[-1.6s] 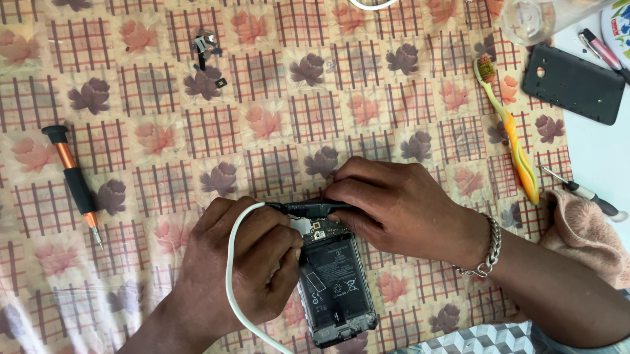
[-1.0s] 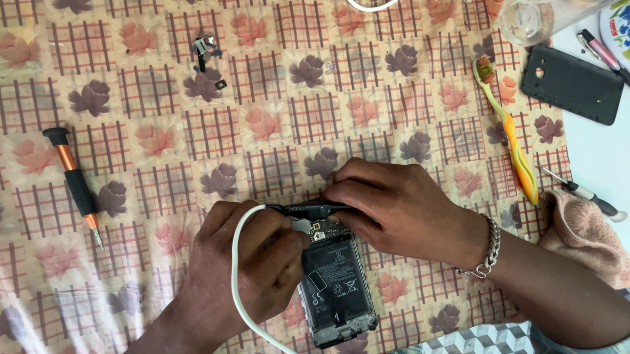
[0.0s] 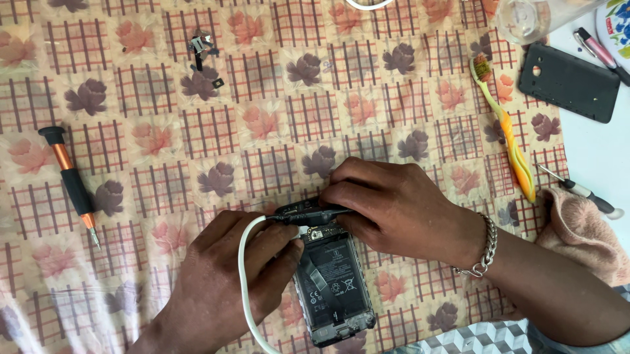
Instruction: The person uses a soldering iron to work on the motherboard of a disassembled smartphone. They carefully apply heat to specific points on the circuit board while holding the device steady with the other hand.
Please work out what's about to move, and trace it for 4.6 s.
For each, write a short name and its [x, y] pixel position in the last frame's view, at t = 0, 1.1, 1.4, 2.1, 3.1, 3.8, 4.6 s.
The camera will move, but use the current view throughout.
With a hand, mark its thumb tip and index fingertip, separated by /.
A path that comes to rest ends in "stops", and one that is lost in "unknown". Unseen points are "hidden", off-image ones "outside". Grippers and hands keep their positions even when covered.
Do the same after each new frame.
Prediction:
black soldering iron with white cord: [317, 216] [319, 210] [329, 197] [403, 148] [457, 181] [467, 170] [467, 177]
left hand: [293, 263]/[292, 250] [293, 250]/[301, 242] [299, 266]/[301, 248] [299, 257]/[304, 241] [299, 255]/[299, 246] [295, 247]/[292, 249] [300, 254]/[300, 243]
right hand: [338, 221]/[331, 203] [341, 220]/[339, 203] [344, 213]/[346, 199] [407, 150]/[368, 172] [414, 182]/[408, 187] [431, 174]/[428, 186] [423, 180]/[418, 181]

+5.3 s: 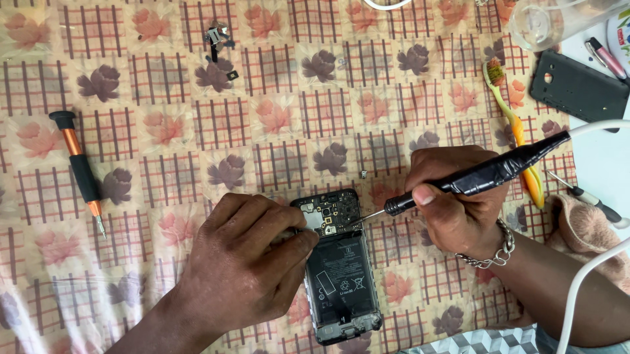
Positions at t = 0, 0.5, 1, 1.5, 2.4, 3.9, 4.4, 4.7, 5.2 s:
black soldering iron with white cord: [463, 182] [453, 169] [451, 161] [453, 163] [479, 169] [497, 166] [496, 166] [496, 171] [516, 161]
left hand: [308, 249]/[309, 242] [307, 249]/[310, 241] [307, 248]/[308, 241] [308, 249]/[309, 241] [320, 260]/[308, 243] [311, 258]/[308, 241] stops
right hand: [417, 191]/[419, 200] [422, 178]/[411, 181] [418, 168]/[415, 188] [420, 174]/[411, 183] [432, 180]/[424, 179] [462, 169]/[488, 149] [458, 171]/[483, 154] [458, 174]/[482, 160] [492, 165]/[509, 154]

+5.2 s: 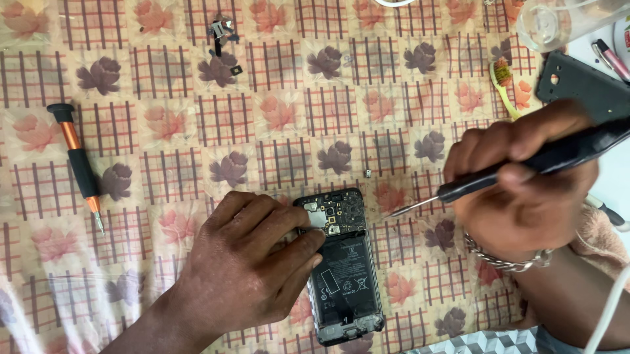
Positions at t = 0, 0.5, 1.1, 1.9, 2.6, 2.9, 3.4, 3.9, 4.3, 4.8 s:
black soldering iron with white cord: [532, 165] [501, 158] [500, 166] [491, 164] [480, 164] [475, 163] [476, 163] [465, 165] [457, 174] [464, 176]
left hand: [318, 262]/[315, 241] [317, 260]/[313, 244] [311, 247]/[310, 237] [311, 241]/[312, 231] [294, 264]/[318, 207] [296, 261]/[300, 246] [300, 253]/[297, 247] [298, 253]/[297, 248] [300, 255]/[301, 250] [328, 268]/[307, 233]
right hand: [506, 169]/[524, 158] [490, 163]/[496, 145] [474, 169]/[496, 150] [466, 168]/[485, 162] [459, 171]/[473, 157] [456, 169]/[468, 157] [463, 167]/[469, 156] [461, 167]/[462, 160] [452, 174]/[454, 165] [460, 177]/[461, 167]

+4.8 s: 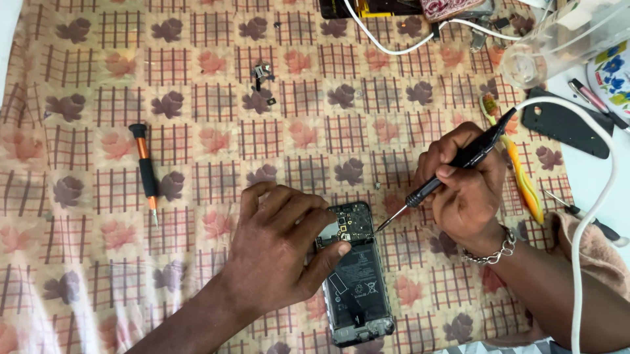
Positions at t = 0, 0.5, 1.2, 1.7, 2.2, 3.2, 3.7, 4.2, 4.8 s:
left hand: [343, 248]/[326, 221] [332, 252]/[329, 214] [309, 261]/[333, 217] [316, 258]/[328, 240] [314, 248]/[315, 243] [309, 264]/[319, 257] [322, 246]/[323, 239] [321, 240]/[324, 234] [315, 248]/[328, 221]
right hand: [448, 169]/[448, 162] [447, 163]/[447, 159] [447, 177]/[443, 174] [454, 166]/[451, 158] [437, 169]/[433, 161] [443, 174]/[439, 166] [436, 170]/[432, 166] [435, 172]/[436, 163] [439, 172]/[442, 159]

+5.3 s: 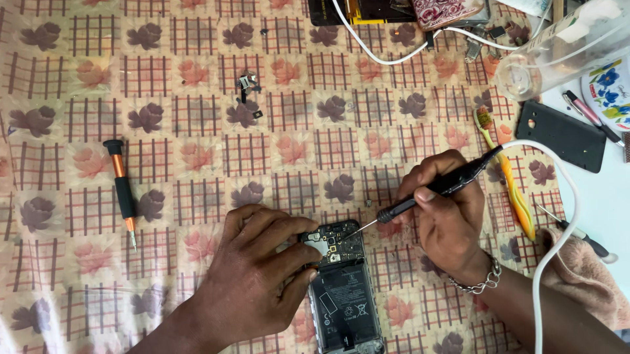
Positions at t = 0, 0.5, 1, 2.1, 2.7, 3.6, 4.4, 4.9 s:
right hand: [423, 188]/[421, 182] [424, 191]/[421, 180] [425, 194]/[423, 185] [425, 194]/[419, 186] [432, 189]/[428, 182] [423, 179]/[423, 181] stops

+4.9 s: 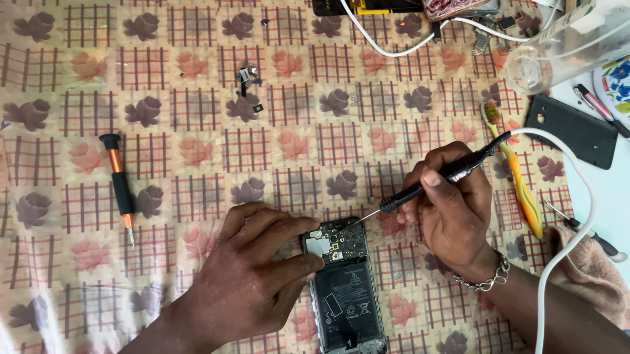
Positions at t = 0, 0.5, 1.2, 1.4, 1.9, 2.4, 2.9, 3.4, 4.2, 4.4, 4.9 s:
right hand: [431, 174]/[427, 175] [434, 170]/[427, 172] [434, 168]/[427, 173] [433, 168]/[427, 172] [429, 171]/[425, 175] [432, 170]/[425, 173] [436, 168]/[428, 173] [430, 169]/[424, 174] [431, 173]/[425, 175] [431, 172]/[423, 174] [421, 164]/[418, 167]

